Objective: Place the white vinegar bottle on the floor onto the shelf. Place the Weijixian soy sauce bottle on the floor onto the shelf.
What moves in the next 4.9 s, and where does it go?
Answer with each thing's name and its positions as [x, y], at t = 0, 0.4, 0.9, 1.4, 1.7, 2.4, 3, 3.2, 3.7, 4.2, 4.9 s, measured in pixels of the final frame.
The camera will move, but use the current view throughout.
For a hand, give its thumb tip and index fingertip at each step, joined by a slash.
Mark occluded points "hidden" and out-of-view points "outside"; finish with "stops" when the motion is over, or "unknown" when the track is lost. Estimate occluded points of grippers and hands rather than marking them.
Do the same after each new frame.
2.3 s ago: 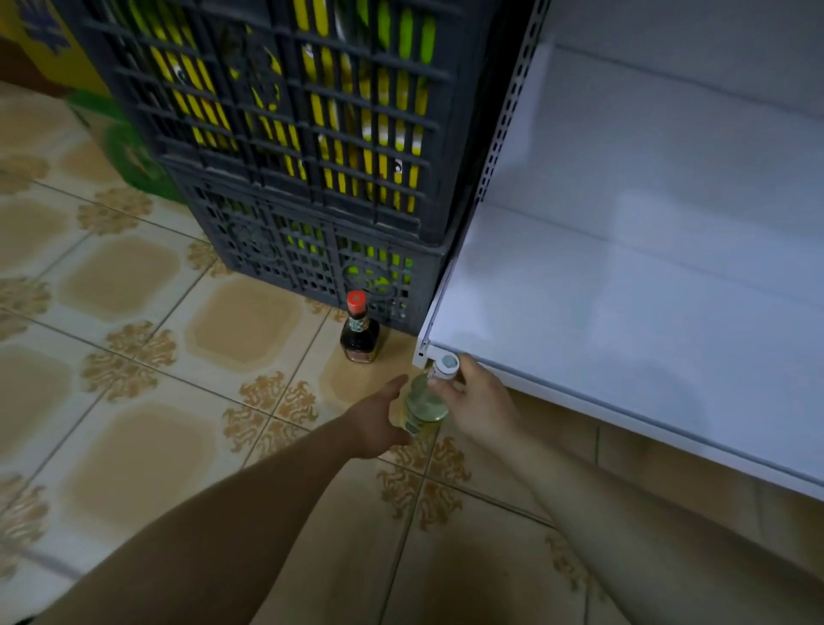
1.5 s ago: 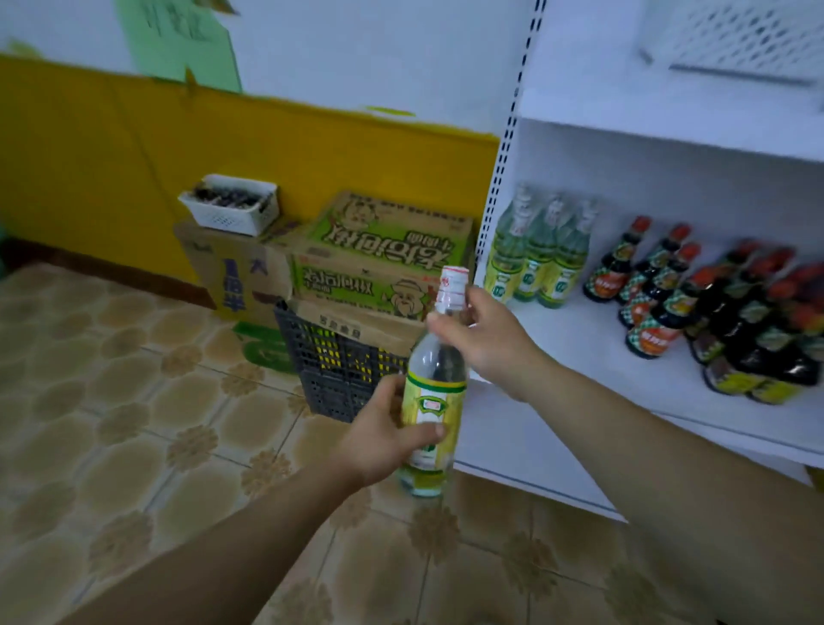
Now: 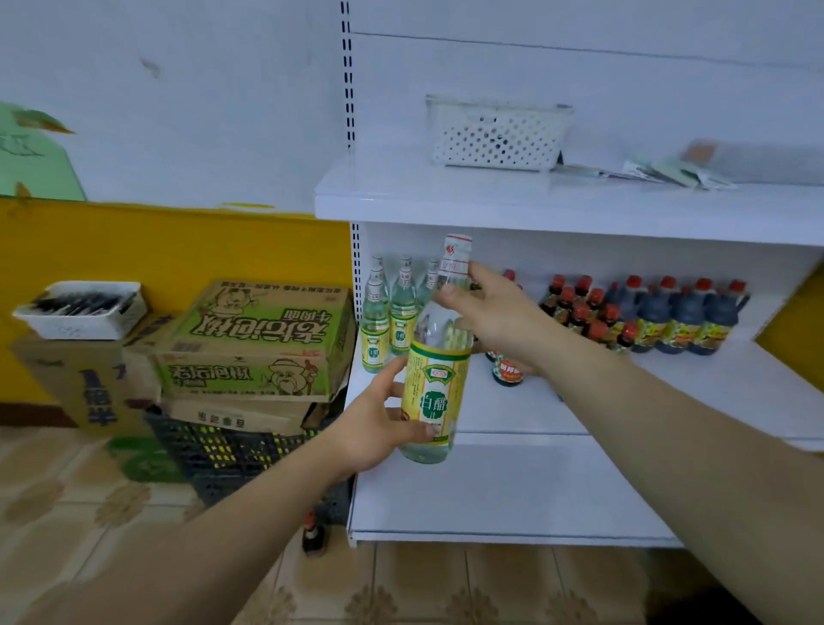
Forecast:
clear white vinegar bottle: [436, 361] [409, 354] [407, 364] [405, 348] [403, 338] [403, 329] stops
left hand: [432, 428]/[413, 352] [406, 401]/[395, 349] [409, 399]/[391, 364] [404, 382]/[362, 348] [402, 371]/[359, 343] [401, 359]/[357, 340] [333, 385]/[318, 362] [308, 443]/[290, 411] [223, 531]/[211, 499] [247, 551]/[238, 526] [308, 563]/[298, 534]
right hand: [440, 282]/[431, 267] [405, 305]/[407, 293] [403, 339]/[403, 323] [398, 332]/[401, 314] [398, 322]/[401, 305] [400, 318]/[408, 300] [372, 339]/[389, 324] [345, 383]/[364, 357] [247, 469]/[271, 440] [271, 509]/[291, 486] [302, 527]/[310, 521]

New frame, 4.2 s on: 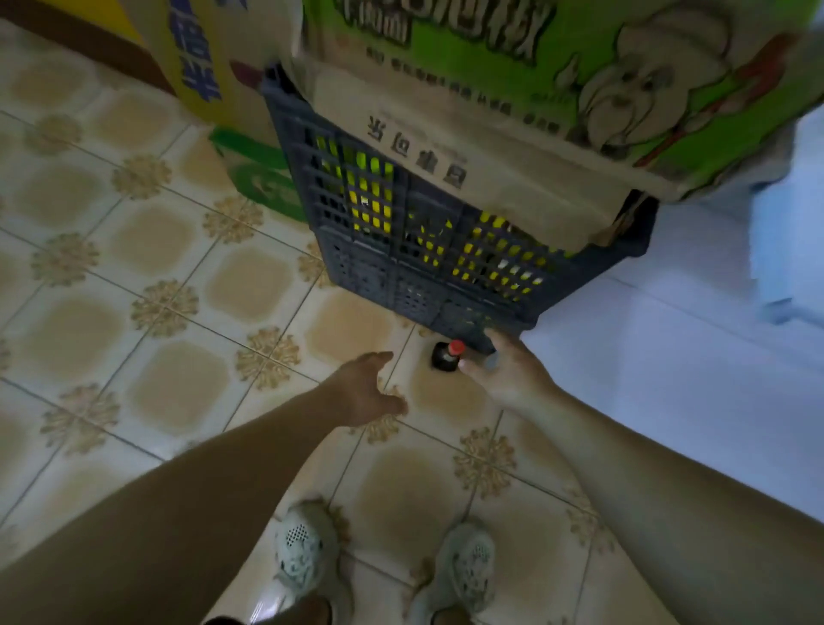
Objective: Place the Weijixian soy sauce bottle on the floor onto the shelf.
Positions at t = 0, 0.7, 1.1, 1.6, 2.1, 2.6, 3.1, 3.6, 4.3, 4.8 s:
dark Weijixian soy sauce bottle with red cap: [447, 356] [446, 358] [427, 386] hidden hidden hidden hidden hidden hidden hidden
left hand: [409, 402]/[391, 346] [437, 388]/[429, 347] [426, 442]/[415, 369] unknown
right hand: [458, 357]/[486, 324] [445, 350]/[453, 344] [432, 350]/[440, 354] unknown

